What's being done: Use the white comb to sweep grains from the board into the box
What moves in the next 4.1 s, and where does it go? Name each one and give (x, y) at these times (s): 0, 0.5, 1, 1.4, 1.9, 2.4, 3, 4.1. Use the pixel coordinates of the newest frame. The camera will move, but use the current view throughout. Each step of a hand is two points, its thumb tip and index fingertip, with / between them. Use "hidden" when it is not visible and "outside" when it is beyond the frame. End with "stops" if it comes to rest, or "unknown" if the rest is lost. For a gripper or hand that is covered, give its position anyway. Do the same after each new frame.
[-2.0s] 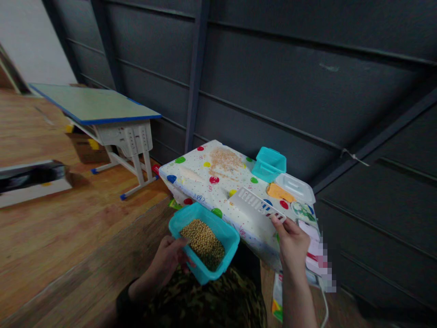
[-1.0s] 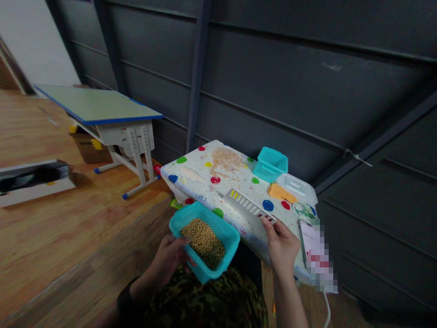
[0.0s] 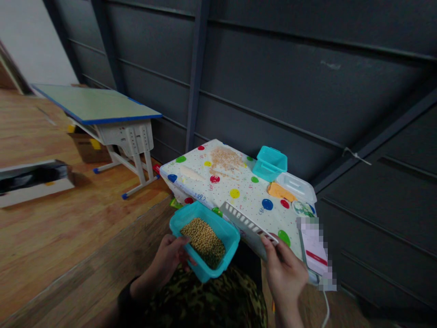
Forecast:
white slotted plastic comb: (247, 228) (260, 191) (258, 193) (252, 196) (247, 202) (247, 202) (243, 207) (242, 206)
right hand: (264, 235)/(262, 235) (272, 193)/(272, 207) (271, 197)/(271, 208) (268, 199)/(268, 211) (263, 207)/(263, 213) (263, 207)/(261, 210) (260, 209)/(258, 211) (258, 210)/(256, 211)

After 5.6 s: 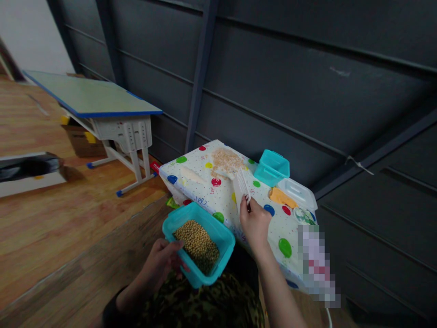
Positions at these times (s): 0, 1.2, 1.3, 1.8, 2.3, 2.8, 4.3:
white slotted plastic comb: (240, 188) (231, 174) (231, 179) (217, 183) (211, 165) (221, 168) (203, 157)
right hand: (246, 197)/(240, 206) (242, 177)/(246, 183) (243, 179)/(249, 180) (225, 181)/(232, 177) (219, 163)/(225, 162) (227, 170)/(235, 170) (204, 167)/(203, 167)

